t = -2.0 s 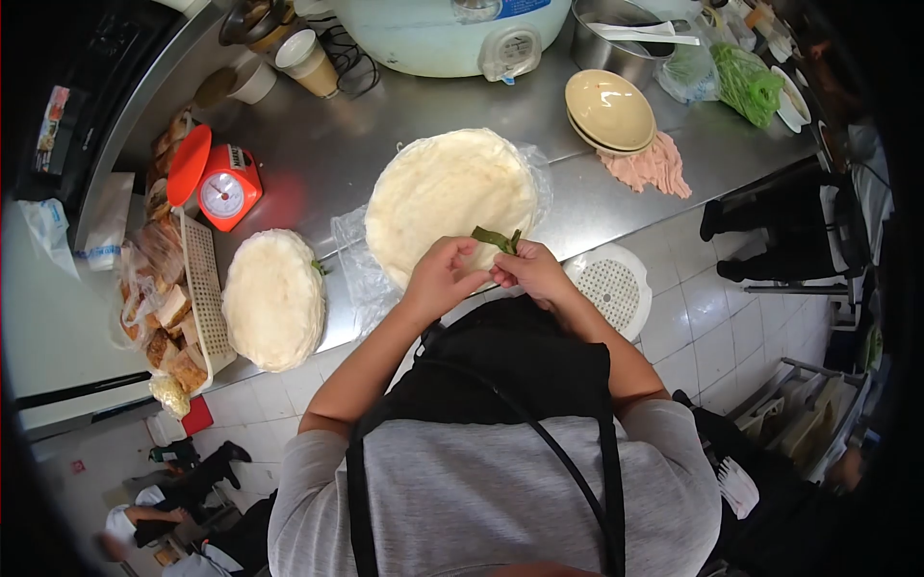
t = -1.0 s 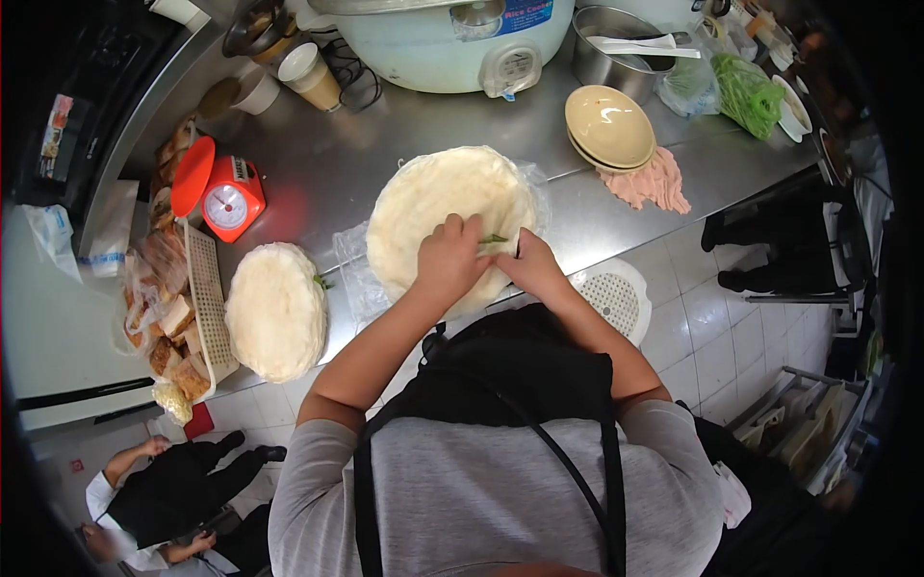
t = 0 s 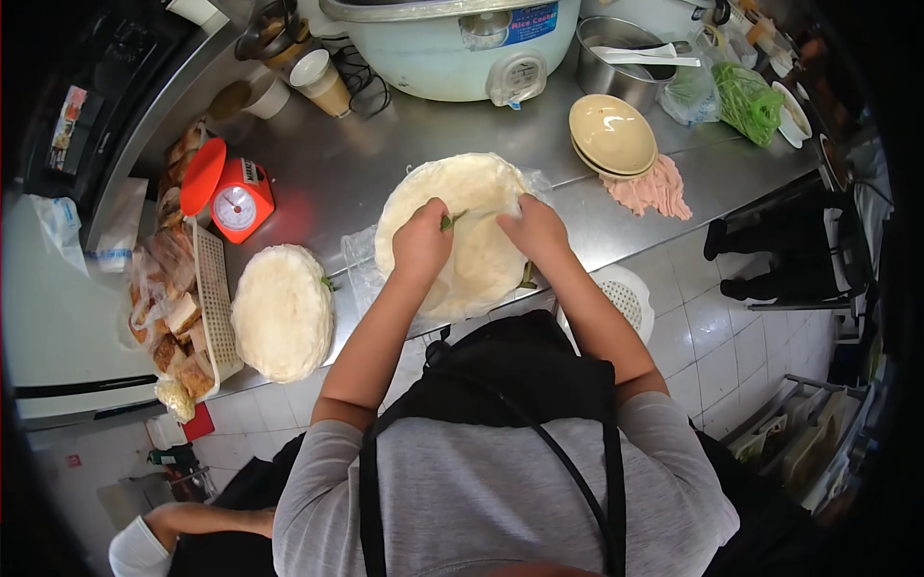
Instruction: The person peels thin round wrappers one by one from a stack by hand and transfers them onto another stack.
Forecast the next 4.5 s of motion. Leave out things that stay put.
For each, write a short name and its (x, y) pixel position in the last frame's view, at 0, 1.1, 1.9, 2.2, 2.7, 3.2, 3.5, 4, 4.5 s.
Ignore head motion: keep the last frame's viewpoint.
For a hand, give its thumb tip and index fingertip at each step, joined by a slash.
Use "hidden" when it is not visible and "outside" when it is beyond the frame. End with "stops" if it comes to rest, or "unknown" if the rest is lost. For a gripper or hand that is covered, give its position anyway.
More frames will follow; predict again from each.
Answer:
thin round wrapper: (471, 219) (472, 201) (251, 295) (256, 309) (232, 285) (275, 314) stops
short green leaf strip: (450, 219) hidden hidden hidden hidden (257, 338) (252, 347) stops
left hand: (447, 225)/(442, 216) (453, 198)/(446, 197) (214, 246)/(220, 237) (196, 302)/(212, 275) (211, 347)/(210, 339) (254, 371)/(256, 352) (272, 328)/(272, 319) (414, 295)/(412, 309) (421, 299)/(418, 313)
right hand: (505, 220)/(520, 211) (489, 194)/(507, 183) (466, 199)/(478, 154) (273, 277)/(261, 228) (250, 294)/(238, 294) (310, 331)/(304, 325) (426, 323)/(423, 305) (451, 310)/(454, 303) (453, 277)/(455, 282)

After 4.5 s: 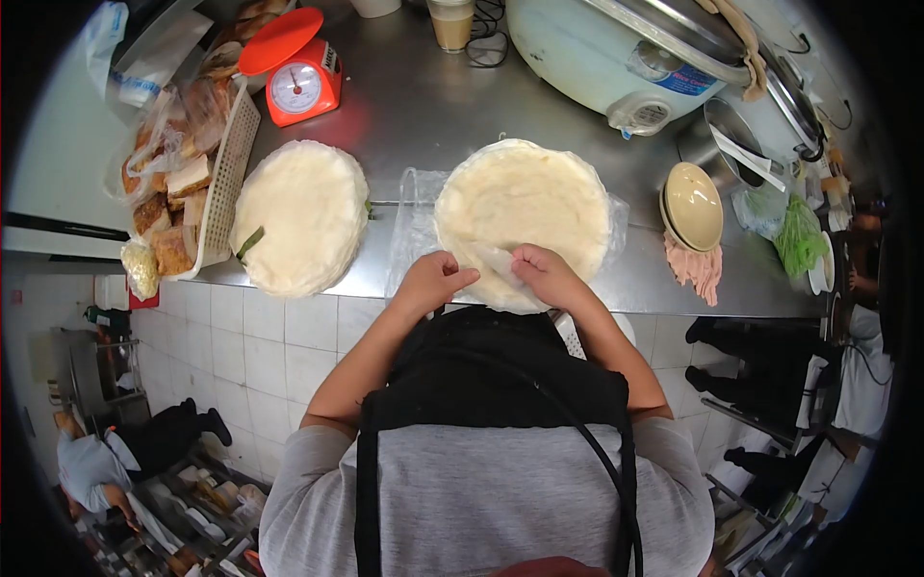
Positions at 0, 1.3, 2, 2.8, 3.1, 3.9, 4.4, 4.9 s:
thin round wrapper: (520, 228) (575, 201) (546, 193) (737, 217) (676, 293) (274, 160) (300, 214) (299, 216)
left hand: (470, 269)/(457, 281) (505, 252)/(495, 211) (470, 183)/(459, 182) (473, 183)/(462, 176) (485, 217)/(475, 150) (220, 239)/(226, 219) (256, 282)/(265, 247) (437, 224)/(437, 212)
right hand: (513, 262)/(511, 267) (626, 162)/(627, 163) (563, 154)/(572, 155) (829, 218)/(824, 224) (683, 210)/(697, 195) (312, 205)/(292, 200) (378, 255)/(377, 239) (482, 271)/(484, 259)

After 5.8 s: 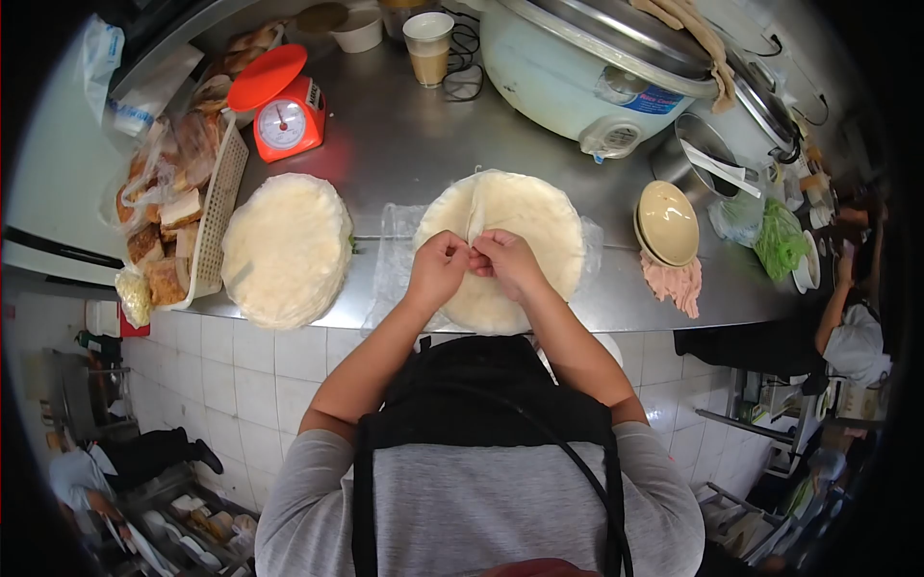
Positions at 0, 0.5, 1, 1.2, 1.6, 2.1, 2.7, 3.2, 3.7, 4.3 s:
thin round wrapper: hidden hidden hidden hidden hidden hidden hidden (539, 268) (630, 291) (727, 299)
thin round wrapper: (505, 242) (505, 244) (504, 243) (507, 243) (495, 240) (515, 249) (502, 260) (541, 269) (632, 291) (731, 294)
left hand: (464, 249)/(464, 251) (454, 236)/(455, 240) (455, 229)/(450, 238) (468, 232)/(457, 242) (447, 221)/(442, 229) (494, 209)/(481, 202) (463, 218)/(455, 215) (461, 216)/(454, 212) stops
right hand: (476, 240)/(472, 244) (459, 235)/(464, 239) (481, 242)/(479, 245) (488, 243)/(488, 248) (497, 226)/(499, 237) (505, 253)/(509, 260) (519, 228)/(526, 229) (584, 269)/(589, 274) (710, 304)/(707, 314) (829, 283)/(811, 257)

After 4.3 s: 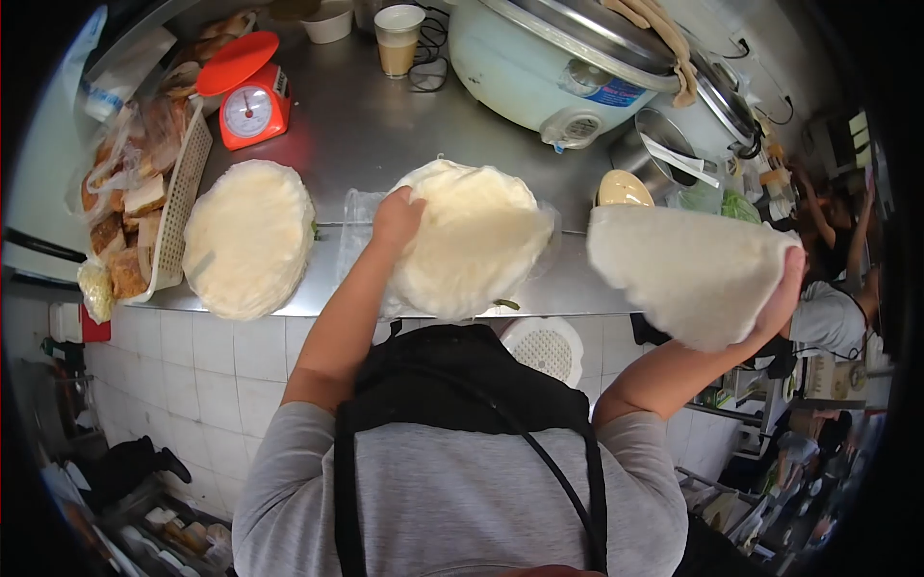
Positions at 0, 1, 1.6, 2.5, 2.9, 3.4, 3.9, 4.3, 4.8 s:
thin round wrapper: (690, 271) (459, 252) (456, 245) (458, 250) (457, 255) (479, 241) (464, 251) (438, 254) (459, 259)
thin round wrapper: (693, 271) (460, 253) (457, 246) (461, 251) (461, 255) (484, 241) (467, 247) (464, 247) (476, 252)
left hand: (423, 201)/(411, 197) (412, 275)/(407, 281) (440, 275)/(445, 272) (441, 259)/(436, 266) (435, 260)/(427, 269) (430, 226)/(428, 213) (455, 234)/(450, 233) (419, 224)/(416, 225) (470, 214)/(469, 211)
right hand: (791, 252)/(771, 229) (509, 261)/(513, 251) (446, 287)/(450, 278) (463, 258)/(467, 254) (461, 238)/(459, 233) (453, 252)/(456, 252) (464, 228)/(467, 223) (485, 220)/(487, 219) (484, 229)/(482, 224)

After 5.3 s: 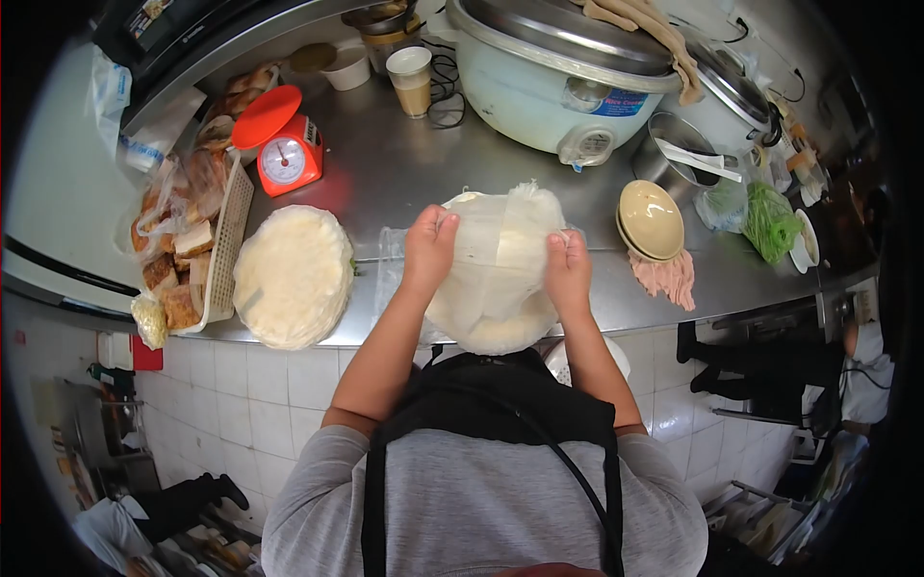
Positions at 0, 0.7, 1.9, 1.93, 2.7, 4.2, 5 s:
thin round wrapper: (476, 260) (498, 286) (442, 213) (439, 210) (284, 277) (287, 276) (283, 283)
thin round wrapper: (524, 252) (527, 286) (560, 224) (560, 221) (478, 267) (478, 267) (493, 270)
left hand: (453, 217)/(451, 221) (520, 243)/(527, 233) (371, 186)/(376, 192) (365, 187)/(369, 193) (235, 256)/(234, 259) (255, 326)/(251, 317) (409, 287)/(406, 270)
right hand: (552, 236)/(550, 238) (534, 282)/(531, 272) (630, 207)/(628, 213) (634, 206)/(631, 212) (352, 268)/(348, 187) (393, 265)/(387, 244) (492, 296)/(494, 278)

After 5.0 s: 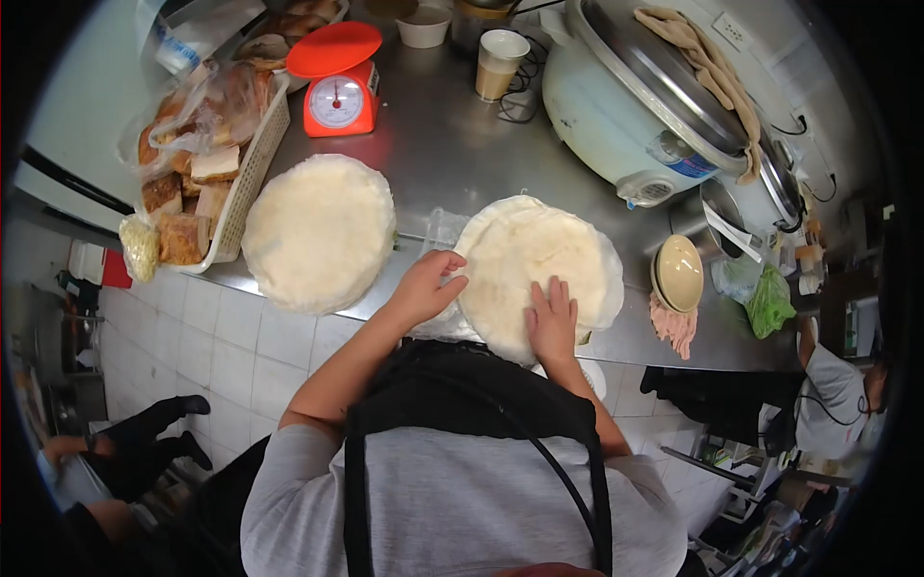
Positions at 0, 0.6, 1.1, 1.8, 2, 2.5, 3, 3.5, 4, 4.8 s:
thin round wrapper: (537, 281) (417, 276) (260, 191) (310, 230) (321, 230) stops
stack of round wrappers: (531, 274) (531, 274) (531, 274) (531, 274) (531, 274) (531, 277) (542, 275) (543, 265) (582, 195) (570, 264)
left hand: (464, 282)/(463, 262) (400, 275)/(424, 248) (235, 164)/(244, 157) (305, 233)/(299, 198) (312, 233)/(302, 197) (440, 264)/(444, 238) (541, 346)/(552, 334) (512, 313)/(519, 308) (567, 142)/(570, 140) (541, 291)/(553, 293)
right hand: (531, 306)/(537, 290) (459, 256)/(443, 248) (314, 154)/(307, 148) (321, 229)/(329, 193) (331, 233)/(345, 197) (603, 303)/(600, 302) (596, 333)/(588, 342) (586, 299)/(587, 293) (650, 223)/(649, 203) (642, 284)/(616, 270)

